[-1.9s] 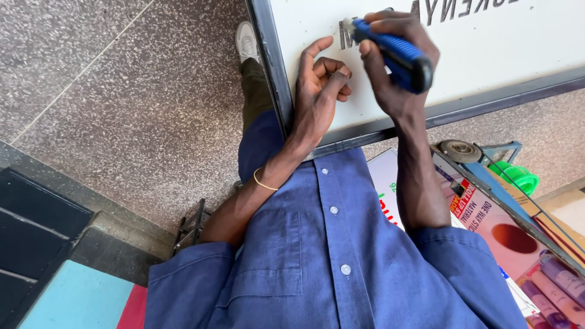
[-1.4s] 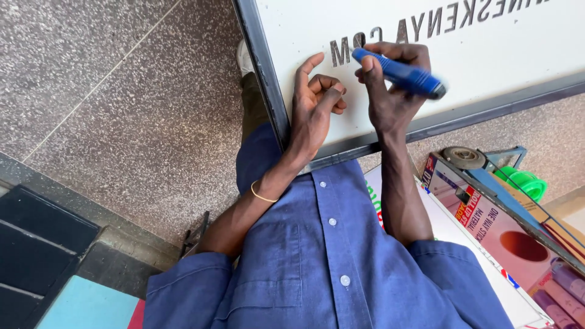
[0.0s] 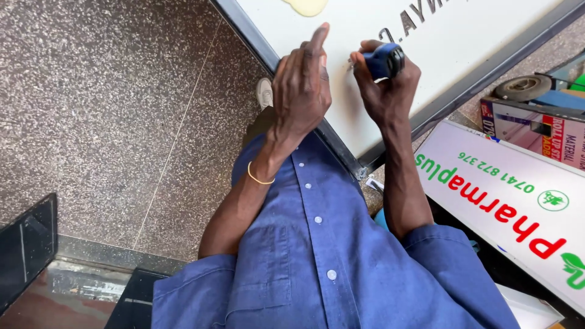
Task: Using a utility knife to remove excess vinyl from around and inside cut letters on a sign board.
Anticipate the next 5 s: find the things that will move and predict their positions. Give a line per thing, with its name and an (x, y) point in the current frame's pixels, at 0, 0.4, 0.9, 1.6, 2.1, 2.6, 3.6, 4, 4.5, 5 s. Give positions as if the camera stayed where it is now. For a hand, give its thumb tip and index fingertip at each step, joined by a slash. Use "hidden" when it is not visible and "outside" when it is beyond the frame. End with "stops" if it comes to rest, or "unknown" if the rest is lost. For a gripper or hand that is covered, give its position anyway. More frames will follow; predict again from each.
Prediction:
blue and black utility knife: (381, 61) (392, 69) (383, 64) (418, 87) (395, 97) (452, 86) (424, 66) (417, 70) (421, 68) (423, 68)
left hand: (319, 58)/(323, 30) (324, 60)/(327, 33) (324, 56)/(329, 31) (332, 57)/(333, 47) (335, 53)/(332, 46) (374, 75)/(368, 61) (377, 92)/(354, 68) (384, 94)/(357, 67) (389, 94)/(360, 69) (388, 90)/(354, 69)
right hand: (353, 55)/(362, 47) (363, 63)/(368, 56) (351, 73)/(358, 51) (388, 77)/(397, 65) (377, 90)/(387, 70) (426, 94)/(434, 69) (406, 78)/(410, 57) (398, 84)/(404, 60) stops

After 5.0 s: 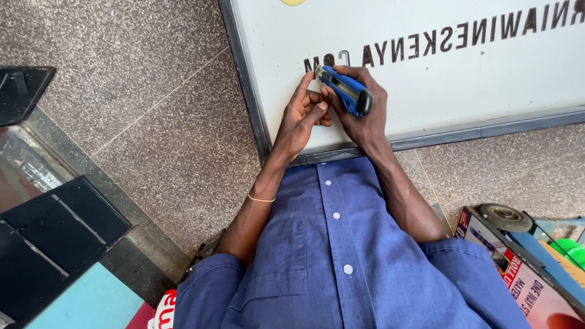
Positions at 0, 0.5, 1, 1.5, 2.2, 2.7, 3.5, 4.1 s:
blue and black utility knife: (346, 90) (341, 93) (343, 93) (339, 96) (342, 93) (340, 92) (363, 88) (363, 89)
left hand: (324, 104)/(311, 74) (325, 108)/(315, 75) (327, 107)/(314, 70) (325, 107)/(315, 71) (326, 108)/(315, 70) (324, 107)/(314, 70) (304, 86)/(301, 84) (314, 89)/(310, 78)
right hand: (321, 90)/(336, 71) (321, 93)/(334, 72) (323, 95)/(336, 73) (320, 98)/(333, 73) (323, 99)/(332, 73) (321, 101)/(333, 74) (343, 84)/(356, 72) (339, 90)/(358, 75)

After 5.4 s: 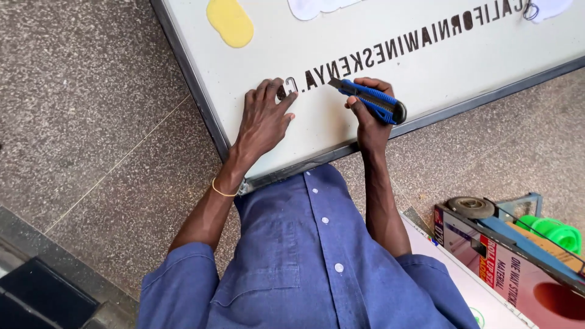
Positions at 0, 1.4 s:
blue and black utility knife: (369, 100) (323, 97)
left hand: (291, 117)/(296, 97) (286, 106)/(282, 88)
right hand: (349, 94)/(367, 83) (295, 96)/(303, 86)

